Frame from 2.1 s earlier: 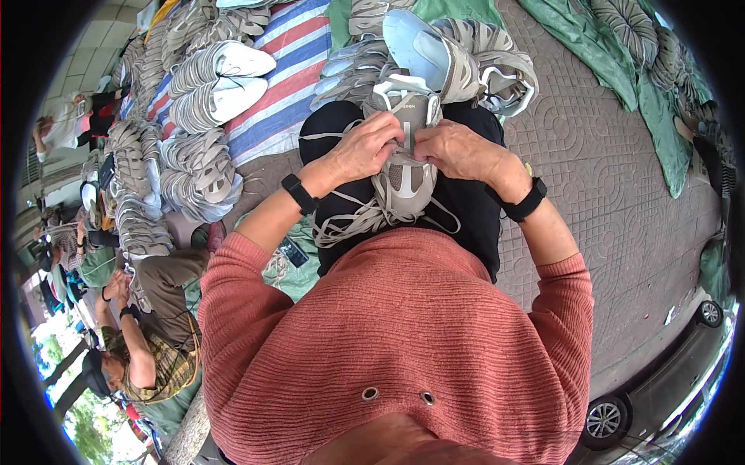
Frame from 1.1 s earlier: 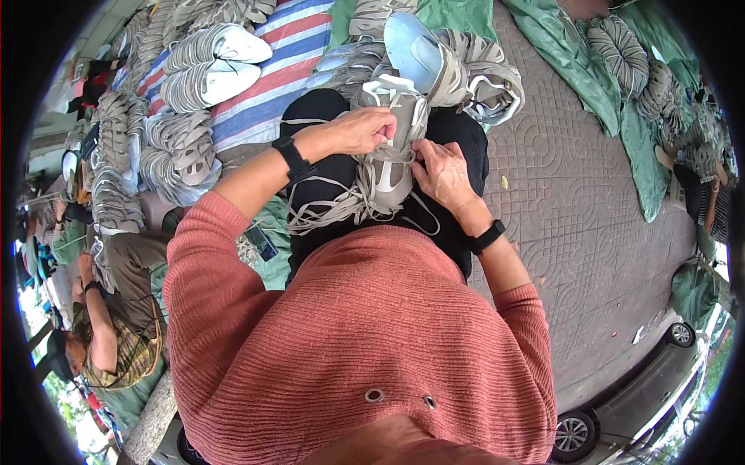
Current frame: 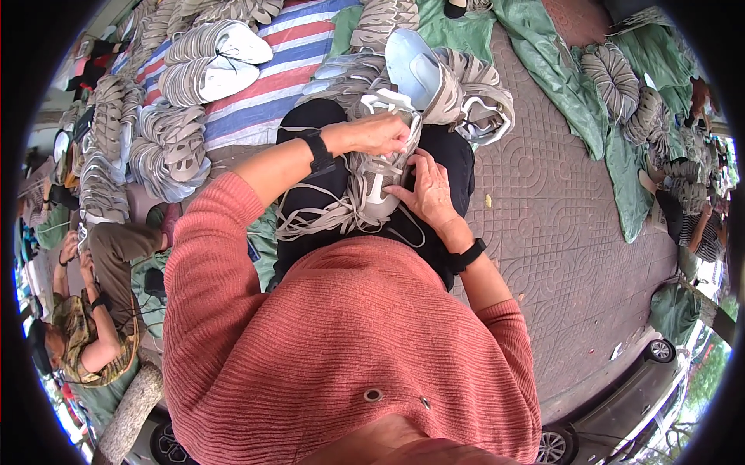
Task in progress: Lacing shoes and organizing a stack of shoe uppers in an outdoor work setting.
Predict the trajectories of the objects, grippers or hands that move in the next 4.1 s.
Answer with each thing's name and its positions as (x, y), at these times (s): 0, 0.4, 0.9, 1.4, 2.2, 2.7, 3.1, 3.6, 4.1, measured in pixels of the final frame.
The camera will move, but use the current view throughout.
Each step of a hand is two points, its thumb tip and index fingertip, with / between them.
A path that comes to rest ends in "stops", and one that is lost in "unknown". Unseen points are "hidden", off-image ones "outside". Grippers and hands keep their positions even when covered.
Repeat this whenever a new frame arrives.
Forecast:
laced beige shoe upper: (381, 165) (376, 156) (357, 168) (357, 168) hidden hidden hidden hidden hidden
stack of laced beige shoe uppers: (454, 88) (454, 88) (454, 88) (456, 92) (413, 73) (407, 41) (390, 25) stops
long corded bundle of shoe uppers with white ends: hidden hidden hidden hidden (338, 153) (339, 123) (331, 124) (338, 120) (332, 119)
bunch of beige shoelaces: (324, 216) (324, 216) (345, 219) (310, 239) stops
left hand: (404, 149)/(393, 148) (354, 90)/(352, 99) (339, 235)/(339, 231) (306, 205)/(312, 170) (322, 112)/(342, 85) (362, 151)/(381, 120) (285, 120)/(300, 105) (348, 118)/(341, 91) (337, 130)/(343, 110)
right hand: (391, 188)/(411, 161) (401, 187)/(412, 167) (424, 189)/(427, 161) (428, 142)/(419, 100) (454, 116)/(456, 113) (434, 45)/(462, 47) (426, 65)/(426, 68) (310, 188)/(308, 169) (354, 103)/(349, 107)

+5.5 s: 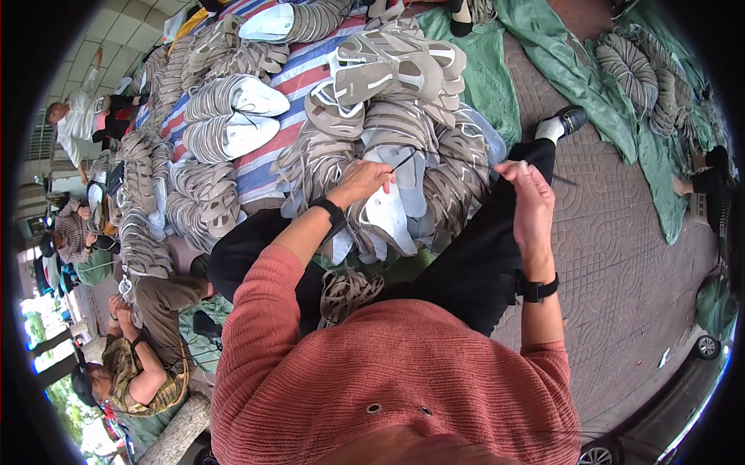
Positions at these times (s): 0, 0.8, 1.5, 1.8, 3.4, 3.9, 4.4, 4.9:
long corded bundle of shoe uppers with white ends: (361, 169) (317, 100) (288, 142) (294, 148) stops
curved corded bundle of shoe uppers with pale blue lining: (460, 169) (460, 169) (460, 169) (460, 169) (460, 169) (411, 174) (409, 166) (412, 157)
left hand: (391, 176)/(389, 182) (169, 123)/(178, 128) (175, 190)/(183, 192) (191, 197)/(197, 197) unknown
right hand: (517, 168)/(506, 181) outside unknown

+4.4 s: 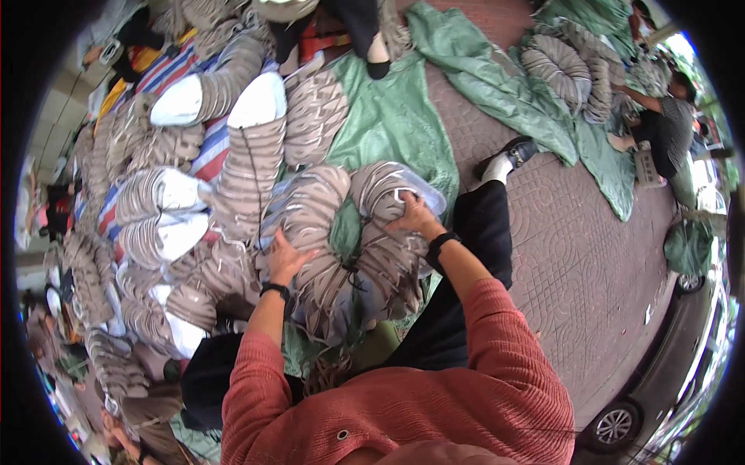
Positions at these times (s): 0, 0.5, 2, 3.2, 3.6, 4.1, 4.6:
long corded bundle of shoe uppers with white ends: (239, 227) (239, 227) (239, 227) (242, 240) (244, 249) (250, 243) (255, 241)
curved corded bundle of shoe uppers with pale blue lining: (347, 238) (349, 239) (379, 142) stops
green woven tarp: (384, 134) (384, 134) (336, 253) (275, 293) stops
left hand: (311, 253)/(277, 229) (278, 247)/(269, 232) (320, 286)/(309, 288) (245, 229)/(225, 221) (229, 248)/(215, 225) (234, 215)/(234, 202) (303, 259)/(302, 232)
right hand: (388, 231)/(402, 195) (400, 245)/(411, 203) (384, 255)/(369, 241) (247, 168)/(257, 154) (293, 240)/(305, 228) (298, 258)/(304, 257) (295, 306)/(297, 311)

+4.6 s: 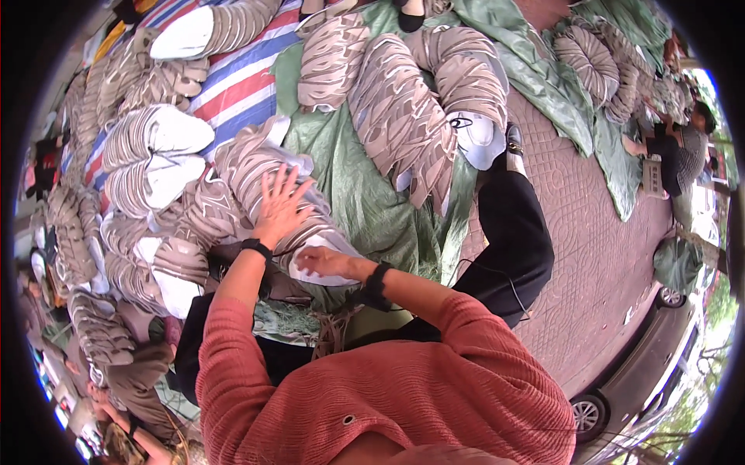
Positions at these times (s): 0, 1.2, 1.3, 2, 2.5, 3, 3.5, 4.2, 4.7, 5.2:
long corded bundle of shoe uppers with white ends: (256, 186) (255, 181) (255, 181) (255, 181) (257, 186) (253, 178) (224, 276) stops
curved corded bundle of shoe uppers with pale blue lining: (425, 99) (455, 99) (444, 114) (422, 144) (473, 220) stops
small stack of unlaced beige shoe uppers: hidden hidden hidden (317, 257) (323, 250) (366, 233) (678, 228) (562, 344) (411, 276) (386, 265)
left hand: (308, 209)/(310, 179) (393, 188)/(383, 178) (389, 205)/(374, 187) (351, 295)/(339, 290) (296, 218)/(286, 205) (284, 210)/(281, 195) (412, 175)/(411, 136) (513, 306)/(531, 283) (380, 280)/(373, 248) (321, 263)/(339, 247)
right hand: (296, 261)/(296, 266) (514, 139)/(515, 138) (503, 156)/(504, 156) (413, 201)/(403, 186) (332, 221)/(332, 212) (427, 229)/(428, 212) (682, 250)/(694, 224) (624, 229)/(616, 213) (515, 173)/(491, 155) (374, 141)/(351, 137)

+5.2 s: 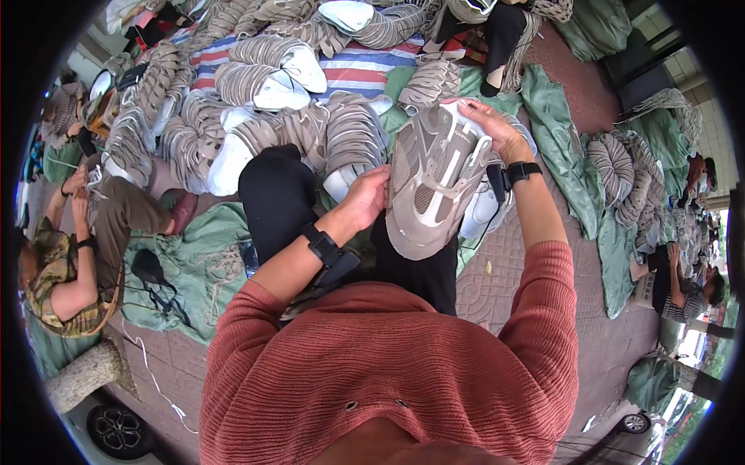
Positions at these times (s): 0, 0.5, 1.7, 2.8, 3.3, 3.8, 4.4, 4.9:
small stack of unlaced beige shoe uppers: (435, 180) (446, 160) (418, 186) (428, 179) (396, 180) (409, 177) stops
bunch of beige shoelaces: (344, 260) (344, 260) (344, 260) (257, 238) (358, 298) (367, 243) (377, 252) (371, 251)
left hand: (389, 167)/(403, 167) (388, 176)/(395, 180) (373, 205)/(372, 190) (159, 281)/(181, 238) (378, 285)/(382, 273) (386, 225)/(380, 216) (373, 237)/(373, 238) (398, 212)/(401, 224)
right hand: (459, 106)/(445, 104) (501, 74)/(489, 66) (424, 123)/(412, 123) (426, 115)/(419, 111) (405, 96)/(408, 103) (384, 184)/(377, 167) (453, 267)/(453, 257) (467, 214)/(462, 228)

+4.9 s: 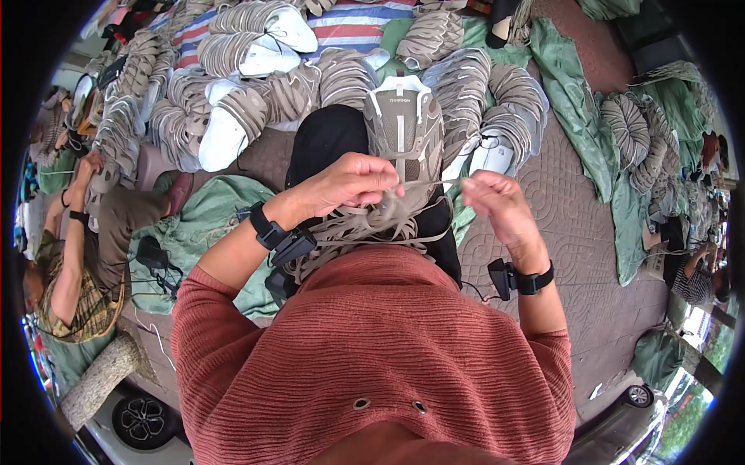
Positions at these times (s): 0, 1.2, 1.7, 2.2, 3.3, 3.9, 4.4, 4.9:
bunch of beige shoelaces: (367, 221) (368, 215) (331, 191) (319, 195) (314, 190) (280, 224) (248, 223) (248, 223)
single beige shoelace: (442, 181) (496, 172) (484, 172) (472, 171) hidden (512, 185) (529, 214) (531, 159)
left hand: (393, 178)/(397, 191) (388, 175)/(398, 175) (304, 102)/(314, 104) (159, 159)/(169, 161) (241, 145)/(238, 147) (160, 219)/(155, 221) (212, 218)/(211, 196) (462, 197)/(456, 208)
right hand: (472, 179)/(467, 195) (555, 159)/(551, 177) (452, 211)/(447, 194) (543, 184)/(539, 174) (355, 200)/(353, 196) (623, 158)/(615, 149) (672, 180)/(667, 168) (610, 129)/(595, 113)

